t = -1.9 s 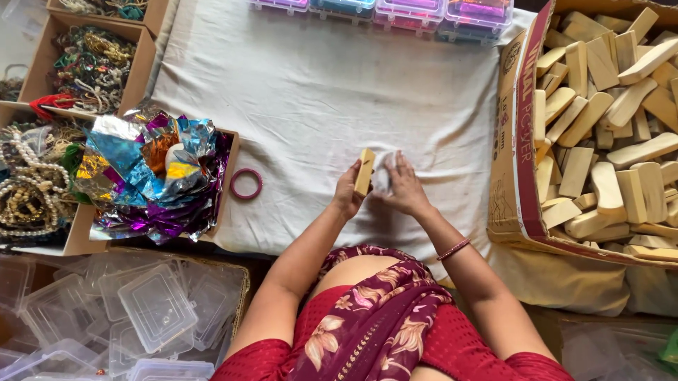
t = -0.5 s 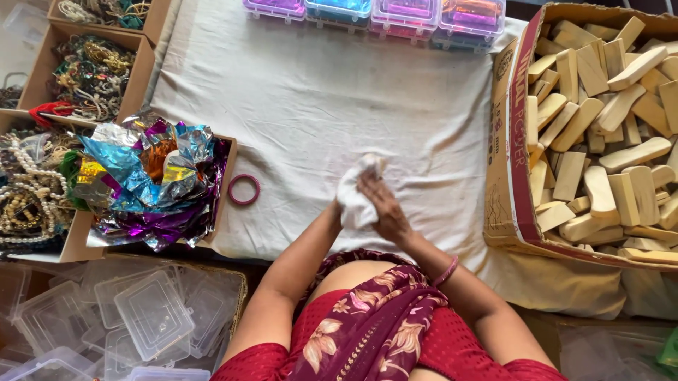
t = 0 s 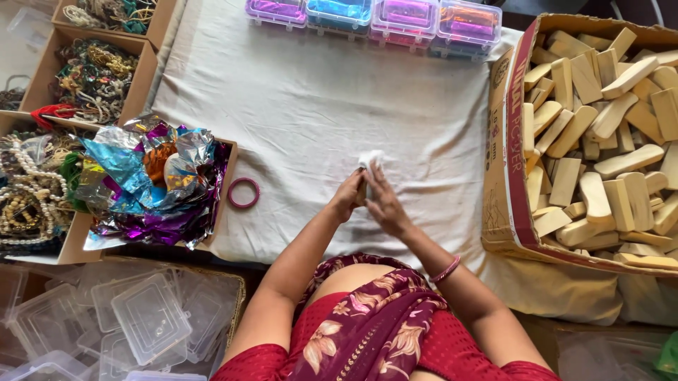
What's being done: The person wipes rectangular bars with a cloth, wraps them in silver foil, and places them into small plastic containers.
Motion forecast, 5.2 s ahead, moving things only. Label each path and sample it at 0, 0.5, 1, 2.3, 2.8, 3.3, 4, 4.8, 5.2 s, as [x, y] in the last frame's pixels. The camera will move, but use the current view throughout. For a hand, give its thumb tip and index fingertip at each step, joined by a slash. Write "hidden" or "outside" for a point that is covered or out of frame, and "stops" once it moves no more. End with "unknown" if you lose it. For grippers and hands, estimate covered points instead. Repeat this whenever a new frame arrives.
pair of pale yellow rectangular bars: [362, 188] [372, 189] [372, 193] [367, 173] [372, 192] [380, 190] [366, 183] [379, 194] [381, 186]
small white wiping cloth: [371, 166] [387, 193] [385, 149] [380, 158] [383, 158] [384, 151] [374, 170] [381, 173] [412, 175]
left hand: [363, 170]/[371, 167] [377, 177]/[374, 172] [372, 170]/[379, 168] [360, 162]/[367, 151] [370, 169]/[378, 160] [376, 172]/[387, 171] [362, 162]/[378, 165] [381, 171]/[390, 185] [378, 166]/[389, 173]
right hand: [366, 195]/[365, 166] [384, 168]/[381, 168] [375, 171]/[383, 143] [365, 193]/[378, 164] [373, 179]/[382, 152] [380, 169]/[382, 157] [361, 214]/[363, 182] [384, 158]/[384, 168] [443, 149]/[431, 169]

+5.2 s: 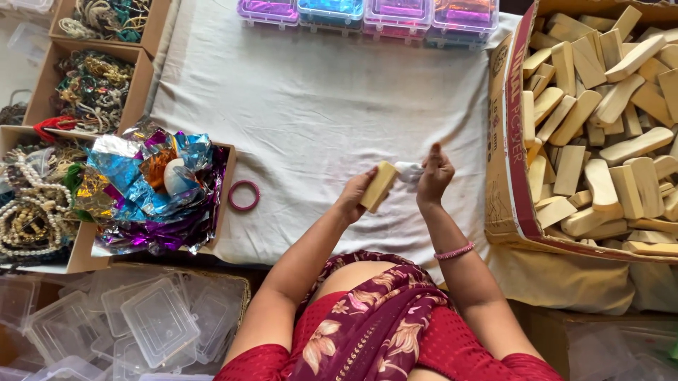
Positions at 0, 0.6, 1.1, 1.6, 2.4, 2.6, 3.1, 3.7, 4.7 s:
pair of pale yellow rectangular bars: [378, 186] [360, 197] [364, 202] [364, 199] [364, 197] [362, 200] [365, 196] stops
small white wiping cloth: [409, 174] [362, 176] [372, 168] [373, 170] [372, 169] [368, 176] [374, 165] [371, 180] [376, 180]
left hand: [374, 167]/[385, 172] [357, 182]/[368, 186] [360, 183]/[372, 187] [360, 185]/[372, 189] [359, 183]/[371, 185] [358, 182]/[370, 186] [359, 183]/[371, 185] [357, 182]/[370, 185] [361, 174]/[375, 169]
right hand: [438, 146]/[427, 166] [355, 179]/[361, 156] [361, 185]/[364, 161] [363, 197]/[367, 166] [360, 196]/[366, 164] [360, 209]/[361, 178] [365, 191]/[371, 161] [361, 194]/[366, 170] [368, 176]/[379, 146]

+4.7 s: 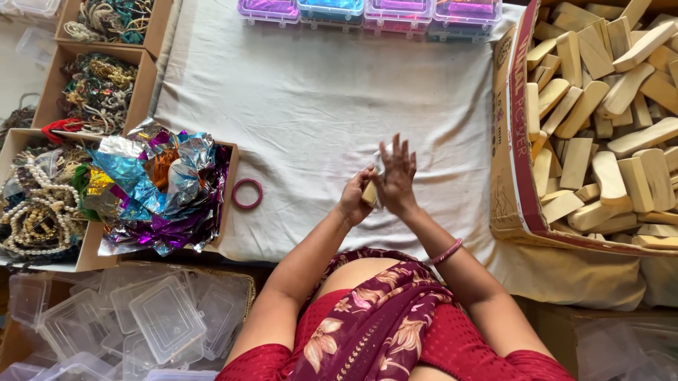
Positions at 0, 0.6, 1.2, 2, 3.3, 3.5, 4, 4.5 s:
pair of pale yellow rectangular bars: [372, 189] [383, 177] [377, 164] [384, 182] hidden hidden [387, 169] [388, 173]
small white wiping cloth: [380, 176] [388, 183] [376, 191] [403, 168] [380, 191] [379, 183] [377, 162] [366, 191]
left hand: [366, 170]/[380, 165] [388, 184]/[387, 166] [370, 159]/[373, 149] [382, 167]/[389, 165] [378, 166]/[396, 164] [378, 165]/[389, 159] [366, 166]/[382, 159] [371, 166]/[386, 164]
right hand: [372, 172]/[383, 141] [396, 156]/[382, 160] [384, 187]/[386, 166] [407, 143]/[400, 146] [376, 177]/[377, 152] [382, 171]/[388, 145] [378, 168]/[375, 148] [366, 194]/[372, 188]

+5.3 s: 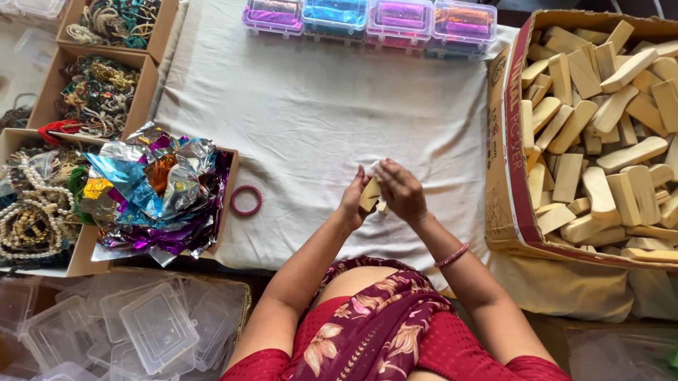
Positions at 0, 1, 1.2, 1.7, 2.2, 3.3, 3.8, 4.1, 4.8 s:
pair of pale yellow rectangular bars: [372, 193] [374, 179] [368, 189] [374, 179] [377, 178] [370, 192] [380, 181] [381, 180] [375, 187]
small white wiping cloth: [377, 174] [390, 178] [377, 168] [384, 182] [390, 177] [398, 169] [373, 223] [368, 188] [380, 200]
left hand: [359, 166]/[382, 175] [348, 160]/[376, 170] [351, 160]/[378, 171] [348, 160]/[377, 174] [350, 160]/[378, 170] [353, 162]/[380, 177] [349, 161]/[378, 173] [354, 162]/[379, 178] [371, 176]/[381, 176]
right hand: [375, 180]/[374, 170] [369, 192]/[366, 182] [373, 181]/[372, 170] [366, 193]/[363, 183] [367, 196]/[363, 186] [373, 184]/[370, 174] [365, 198]/[364, 189] [369, 193]/[368, 182] [376, 190]/[374, 176]

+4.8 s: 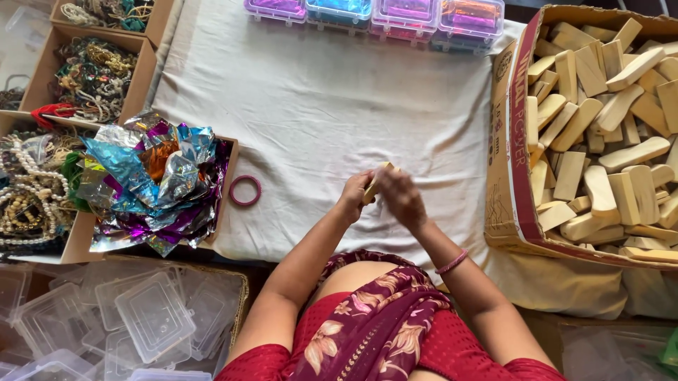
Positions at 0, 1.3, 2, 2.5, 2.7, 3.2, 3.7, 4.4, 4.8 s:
pair of pale yellow rectangular bars: [376, 183] [374, 169] [371, 167] [370, 173] [375, 176] [378, 175] [381, 168] [386, 166] [398, 180]
small white wiping cloth: [381, 196] [376, 189] [365, 173] [379, 182] [388, 181] [387, 182] [378, 183] [373, 191] [403, 181]
left hand: [372, 171]/[382, 172] [368, 164]/[376, 160] [359, 165]/[373, 155] [363, 170]/[364, 160] [370, 174]/[363, 163] [373, 175]/[372, 169] [370, 166]/[388, 162] [370, 163]/[386, 155] [393, 175]/[397, 160]
right hand: [377, 186]/[376, 172] [370, 192]/[376, 169] [362, 201]/[362, 175] [378, 179]/[381, 165] [379, 182]/[385, 164] [381, 179]/[386, 167] [373, 187]/[383, 156] [376, 197]/[367, 184] [416, 152]/[399, 151]

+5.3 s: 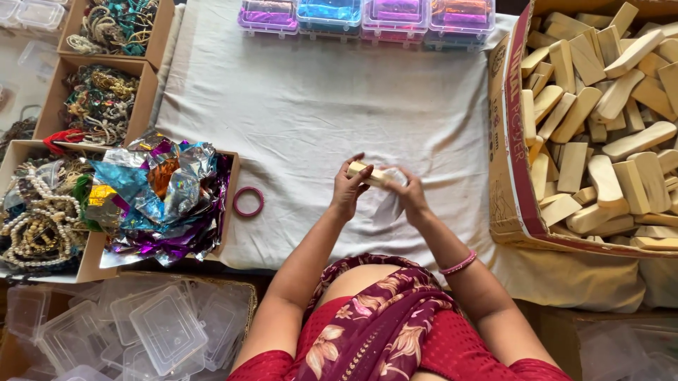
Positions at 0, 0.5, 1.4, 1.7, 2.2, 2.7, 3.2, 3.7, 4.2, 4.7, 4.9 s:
pair of pale yellow rectangular bars: [369, 175] [391, 193] [380, 193] [378, 185] [375, 170] [372, 175] [366, 197] [375, 198] [355, 193] [334, 189] [323, 194]
small white wiping cloth: [390, 199] [409, 163] [389, 168] hidden hidden hidden [386, 182] [405, 192] [375, 190] [376, 150] [370, 160]
left hand: [368, 168]/[362, 155] [390, 186]/[396, 179] [374, 173]/[386, 161] [392, 184]/[390, 162] [369, 170]/[365, 149] [361, 174]/[375, 165] [365, 205]/[359, 192] [369, 213]/[367, 181] [356, 206]/[355, 186] [325, 201]/[321, 189] [272, 181]/[267, 172]
right hand: [383, 182]/[381, 169] [407, 164]/[410, 151] [380, 184]/[382, 161] [387, 172]/[383, 158] [384, 188]/[378, 174] [372, 184]/[380, 160] [381, 206]/[371, 193] [387, 206]/[380, 185] [367, 201]/[360, 184] [361, 160]/[358, 145] [324, 174]/[319, 149]

